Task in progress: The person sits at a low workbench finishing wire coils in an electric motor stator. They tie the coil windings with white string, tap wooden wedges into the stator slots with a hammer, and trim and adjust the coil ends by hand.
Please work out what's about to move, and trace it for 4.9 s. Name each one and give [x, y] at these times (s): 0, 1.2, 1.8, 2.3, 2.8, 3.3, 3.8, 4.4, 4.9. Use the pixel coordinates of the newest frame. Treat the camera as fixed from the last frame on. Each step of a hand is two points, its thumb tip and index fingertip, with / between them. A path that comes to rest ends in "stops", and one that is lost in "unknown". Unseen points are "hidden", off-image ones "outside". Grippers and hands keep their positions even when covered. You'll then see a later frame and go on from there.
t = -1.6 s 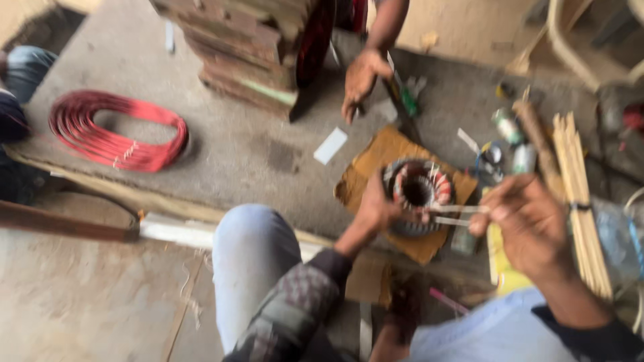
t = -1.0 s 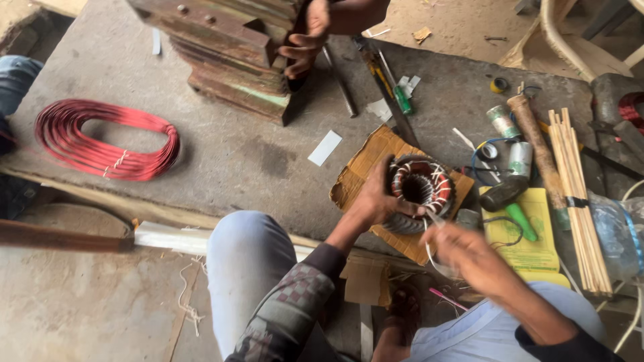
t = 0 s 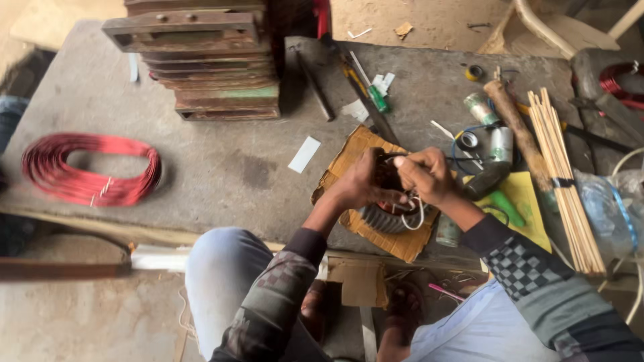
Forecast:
white tying string: [414, 214] hidden hidden [399, 242] [397, 226] stops
left hand: [400, 201]/[378, 153] [389, 197]/[374, 149] [398, 218]/[367, 157] stops
right hand: [401, 162]/[414, 184] [388, 201]/[401, 224] [367, 258]/[375, 262] [382, 305]/[388, 289] [410, 203]/[416, 200] [410, 203]/[417, 198] [421, 199]/[426, 196] [405, 190]/[408, 192] [425, 200]/[435, 192]

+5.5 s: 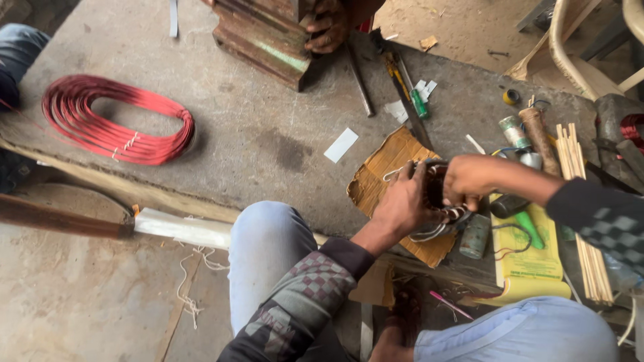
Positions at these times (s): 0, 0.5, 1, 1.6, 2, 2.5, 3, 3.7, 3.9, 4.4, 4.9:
white tying string: [431, 233] [432, 234] [443, 224] [454, 219] [455, 218] hidden hidden [448, 214] [463, 206] [474, 226] [475, 238]
right hand: [451, 202]/[448, 203] [455, 215]/[465, 205] [461, 205]/[467, 208] [461, 194]/[465, 196] [459, 200]/[450, 208] [456, 211]/[460, 212] [462, 217]/[469, 214] [456, 216]/[455, 205] [488, 214]/[491, 194] [548, 283]/[545, 249] [513, 277]/[536, 248]

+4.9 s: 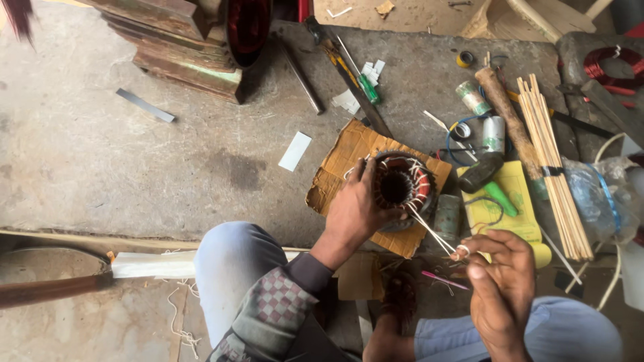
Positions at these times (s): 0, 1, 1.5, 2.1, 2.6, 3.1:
white tying string: [434, 232] [433, 234] [424, 229] [412, 234] [416, 231] [411, 248]
left hand: [403, 217]/[367, 155] [403, 218]/[368, 156] [403, 214]/[372, 150] [389, 165]/[372, 135] [421, 268]/[413, 260] [440, 336]/[415, 276]
right hand: [475, 268]/[494, 233] [433, 258]/[456, 223] [439, 245]/[420, 257] [445, 231]/[395, 261] [459, 223]/[395, 234] [419, 216]/[404, 216]

